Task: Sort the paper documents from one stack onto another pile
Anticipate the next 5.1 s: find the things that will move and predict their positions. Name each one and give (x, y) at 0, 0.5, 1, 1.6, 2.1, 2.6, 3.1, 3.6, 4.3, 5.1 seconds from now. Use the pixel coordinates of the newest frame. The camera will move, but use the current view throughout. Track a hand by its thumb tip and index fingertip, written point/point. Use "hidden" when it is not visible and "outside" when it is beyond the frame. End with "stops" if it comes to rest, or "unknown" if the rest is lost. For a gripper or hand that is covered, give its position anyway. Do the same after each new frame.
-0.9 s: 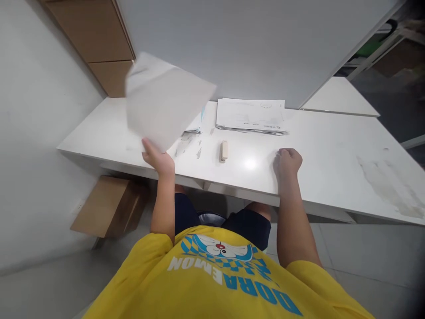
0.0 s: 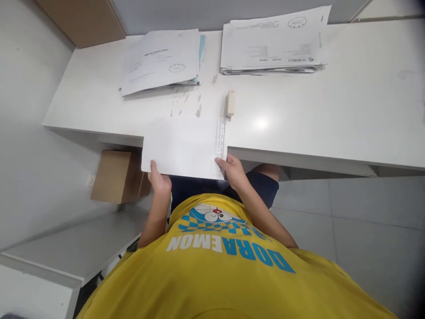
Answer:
white sheet with handwriting along one edge: (185, 148) (188, 157) (189, 159) (210, 178) (212, 156) (228, 122) (232, 152) (246, 160) (246, 125) hidden
printed sheet with oval stamp: (163, 60) (163, 60) (155, 64) (189, 150) (205, 149) (224, 119) (228, 151) (243, 162) (248, 159) (248, 150)
left hand: (151, 159)/(154, 156) (140, 111)/(140, 106) (152, 89)/(155, 94) (182, 172)/(176, 168) (185, 169)/(183, 158) (172, 111)/(172, 108) (178, 128)/(179, 133) (194, 142)/(198, 146) (209, 156)/(201, 167) (208, 149)/(208, 153)
right hand: (216, 158)/(214, 154) (217, 167)/(214, 164) (219, 169)/(214, 166) (224, 163)/(216, 159) (230, 166)/(226, 167) (262, 139)/(268, 125) (267, 157)/(273, 148) (284, 162)/(281, 156) (288, 168)/(285, 165) (292, 162)/(285, 168)

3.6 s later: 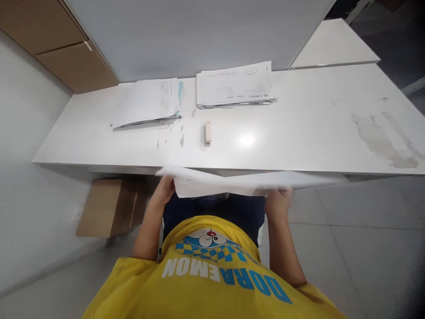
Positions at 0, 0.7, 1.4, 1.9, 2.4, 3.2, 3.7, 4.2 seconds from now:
white sheet with handwriting along one edge: (229, 182) (225, 150) hidden hidden hidden hidden hidden hidden
printed sheet with oval stamp: (224, 184) (229, 181) (229, 172) (228, 171) (230, 172) (243, 168) (226, 163) (227, 161)
left hand: (180, 169)/(185, 172) (195, 181)/(190, 191) (193, 174)/(196, 177) (192, 175)/(194, 176) (196, 174)/(197, 176) (212, 136)/(216, 132) (211, 128)/(214, 129) (210, 130)/(214, 132)
right hand: (262, 181)/(261, 174) (268, 185)/(266, 182) (270, 179)/(267, 184) (269, 174)/(267, 181) (274, 176)/(270, 181) (282, 172)/(279, 178) (276, 163)/(267, 171) (264, 169)/(261, 171)

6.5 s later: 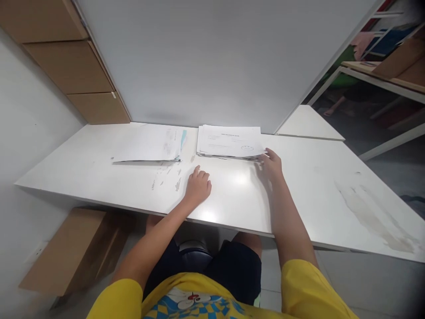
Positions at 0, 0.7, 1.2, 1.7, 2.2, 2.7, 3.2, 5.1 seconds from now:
left hand: (208, 181)/(210, 178) (210, 184)/(212, 183) (209, 183)/(212, 184) (211, 185)/(214, 182) (162, 159)/(162, 152) (155, 155)/(156, 151) (167, 158)/(151, 148) (145, 150)/(146, 148)
right hand: (261, 155)/(264, 149) (253, 157)/(263, 152) (256, 159)/(261, 152) (261, 157)/(267, 154) (267, 157)/(267, 156) (267, 157)/(265, 158) (265, 158)/(263, 159) (269, 159)/(267, 157)

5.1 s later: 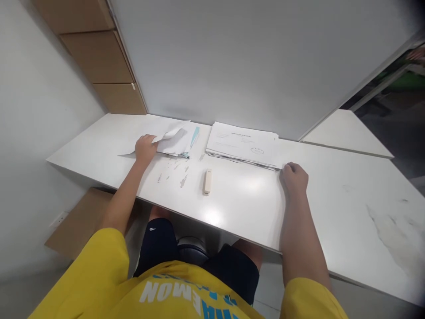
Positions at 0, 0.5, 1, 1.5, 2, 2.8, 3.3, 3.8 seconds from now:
white sheet with gray print at one end: (157, 140) (129, 186) (137, 198) (149, 192) (141, 209) (172, 193) (201, 223) (211, 247)
left hand: (156, 141)/(157, 139) (155, 202)/(160, 195) (159, 215)/(169, 207) (162, 210)/(172, 208) (153, 212)/(160, 197) (144, 194)/(146, 187) (169, 182)/(169, 181) (173, 212)/(172, 194)

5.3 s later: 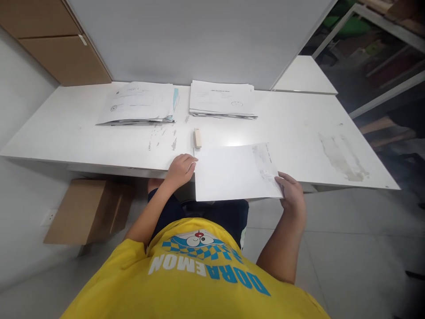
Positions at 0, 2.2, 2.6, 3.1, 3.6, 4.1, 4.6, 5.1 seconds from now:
white sheet with gray print at one end: (236, 172) (256, 84) (222, 102) stops
left hand: (194, 163)/(198, 161) (194, 158)/(199, 144) (193, 160)/(198, 148) (193, 160)/(198, 149) (194, 159)/(198, 149) (194, 160)/(198, 149) (196, 162)/(200, 150) (158, 123)/(151, 109)
right hand: (273, 178)/(276, 174) (282, 119)/(286, 118) (252, 105)/(250, 104) (232, 115)/(236, 106) (239, 118)/(233, 113) (231, 120)/(235, 112) (233, 119)/(234, 112) (241, 124)/(248, 119)

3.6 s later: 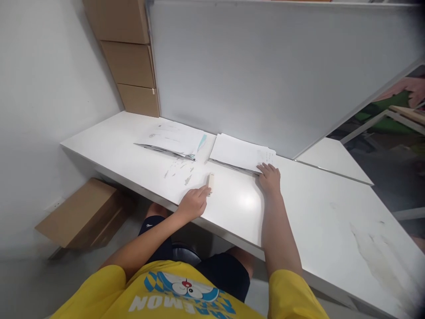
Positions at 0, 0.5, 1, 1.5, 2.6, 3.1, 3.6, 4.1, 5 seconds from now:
printed sheet with round seal and QR code: (170, 138) (170, 138) (170, 138) (170, 138) (170, 138) (169, 134) (171, 134) (152, 192) (151, 194)
left hand: (205, 199)/(212, 190) (204, 200)/(212, 190) (206, 202)/(214, 192) (185, 154)/(183, 142) (181, 153)/(184, 146) (176, 143)/(178, 144) (159, 144)/(161, 150) (164, 212)/(172, 207) (169, 216)/(176, 202)
right hand: (261, 174)/(256, 167) (253, 173)/(259, 167) (254, 173)/(257, 166) (262, 181)/(270, 178) stops

